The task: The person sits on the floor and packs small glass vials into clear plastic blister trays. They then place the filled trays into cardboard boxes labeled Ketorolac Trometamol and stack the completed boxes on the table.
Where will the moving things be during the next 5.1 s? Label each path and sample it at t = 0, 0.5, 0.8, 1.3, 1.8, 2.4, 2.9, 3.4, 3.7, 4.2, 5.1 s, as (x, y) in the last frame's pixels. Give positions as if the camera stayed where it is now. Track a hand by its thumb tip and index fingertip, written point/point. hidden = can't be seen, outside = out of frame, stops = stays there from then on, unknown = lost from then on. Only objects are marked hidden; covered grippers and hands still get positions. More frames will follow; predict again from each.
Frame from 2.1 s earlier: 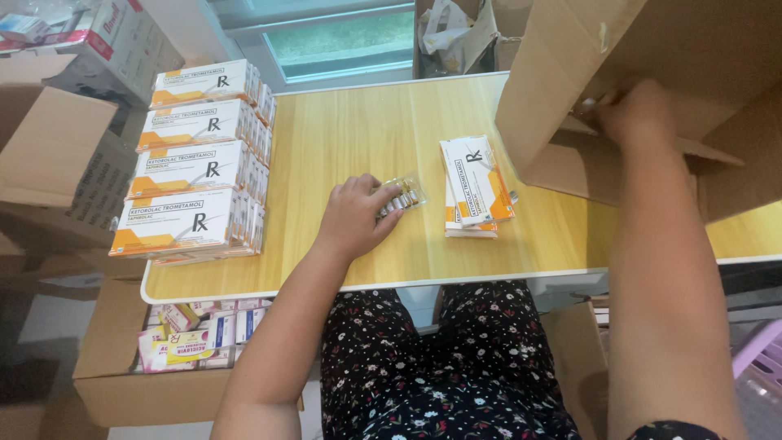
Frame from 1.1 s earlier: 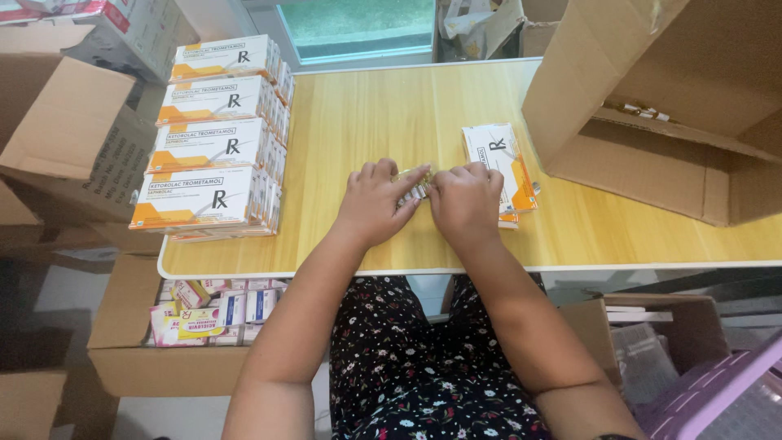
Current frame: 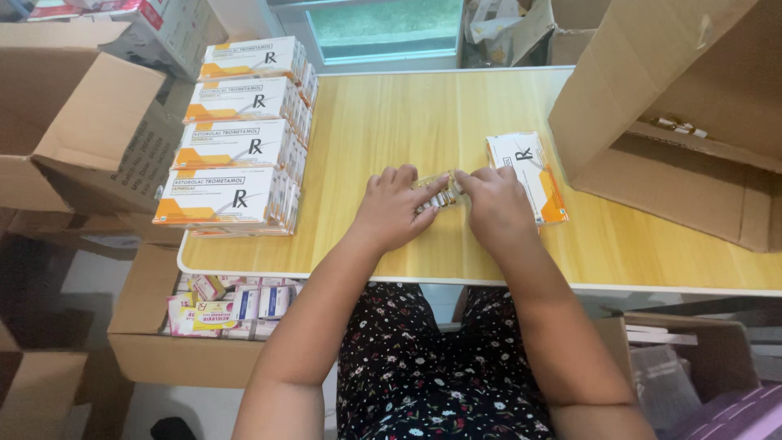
clear blister tray of vials: (430, 197) (428, 196) (436, 195) (436, 195) (436, 195) (436, 195) (436, 195) (442, 181) (461, 196) (455, 220) (477, 230)
white and orange Ketorolac box: (528, 176) (528, 176) (527, 173) (562, 171) (653, 247) (665, 200) stops
white and orange Ketorolac box: (533, 223) (533, 223) (533, 223) (533, 223) (533, 223) (639, 234) (637, 271) (621, 248) (613, 245) (619, 241) (613, 244)
left hand: (432, 212)/(445, 181) (438, 210)/(438, 162) (438, 218)/(436, 170) (449, 226)/(447, 175) (512, 254)/(531, 215) (520, 261)/(528, 252) (490, 254)/(499, 245) (446, 208)/(441, 157) (461, 221)/(466, 183) (452, 244)/(465, 219) (473, 251)/(487, 219)
right hand: (470, 193)/(457, 177) (469, 205)/(458, 183) (499, 196)/(513, 152) (556, 201)/(593, 170) (687, 250)/(694, 238) (696, 212)/(741, 202) (524, 252)/(525, 219) (498, 257)/(525, 209) (499, 250)/(522, 212) (501, 251)/(524, 215) (502, 256)/(523, 223)

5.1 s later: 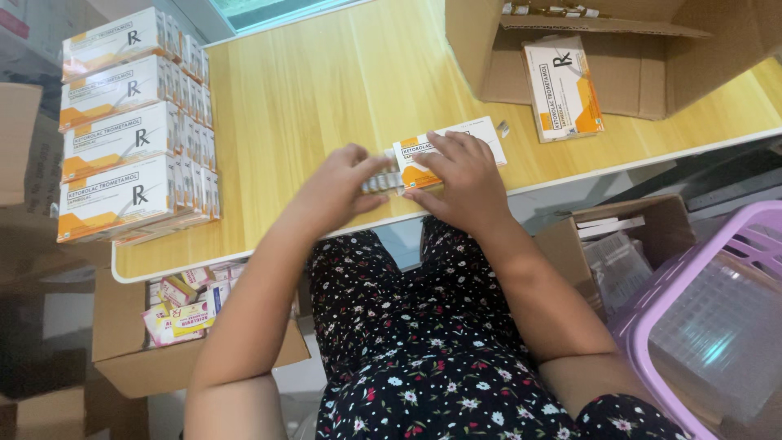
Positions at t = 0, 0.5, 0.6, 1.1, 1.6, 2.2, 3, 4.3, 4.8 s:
white and orange Ketorolac box: (448, 154) (443, 154) (440, 150) (405, 150) (426, 138) (423, 163) (419, 164) (418, 168) (380, 157)
left hand: (382, 199)/(386, 162) (366, 193)/(306, 147) (377, 195)/(324, 157) (373, 170)/(350, 140) (403, 149)/(384, 101) (407, 169)/(392, 128) (406, 170)/(394, 138) (405, 171)/(396, 159) (341, 160)/(334, 157)
right hand: (410, 196)/(419, 155) (486, 146)/(506, 125) (471, 155)/(489, 130) (416, 206)/(441, 140) (410, 184)/(458, 113) (447, 139)/(453, 136) (435, 150)/(442, 143) (429, 159)/(437, 144) (390, 215)/(421, 126)

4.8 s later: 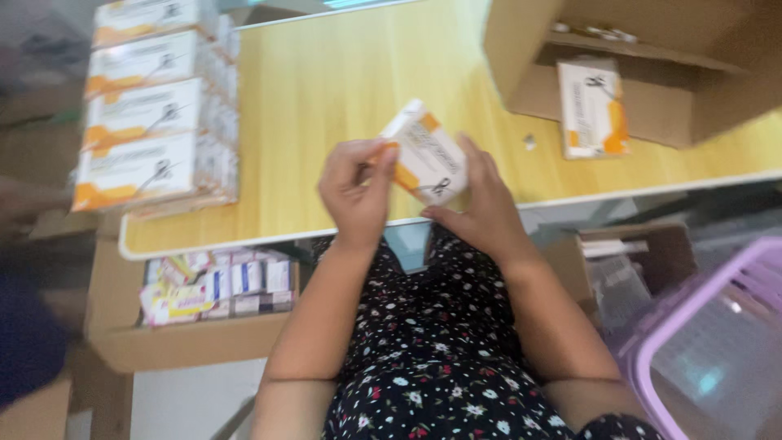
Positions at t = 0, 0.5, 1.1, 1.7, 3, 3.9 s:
white and orange Ketorolac box: (593, 108) (593, 108) (593, 108) (478, 169) (407, 132) (407, 132)
white and orange Ketorolac box: (422, 153) (94, 149) (145, 157) hidden hidden hidden
purple plastic basket: (718, 354) (718, 354) (718, 354) (718, 354) (718, 354) outside
left hand: (390, 150)/(384, 146) (10, 168)/(6, 176) (71, 186)/(59, 211) (484, 213)/(455, 157) (614, 353)/(609, 316) (577, 289)/(619, 263)
right hand: (424, 211)/(469, 127) (457, 195)/(462, 172) (554, 150)/(624, 122) (465, 245)/(521, 215) outside (697, 430)/(741, 422)

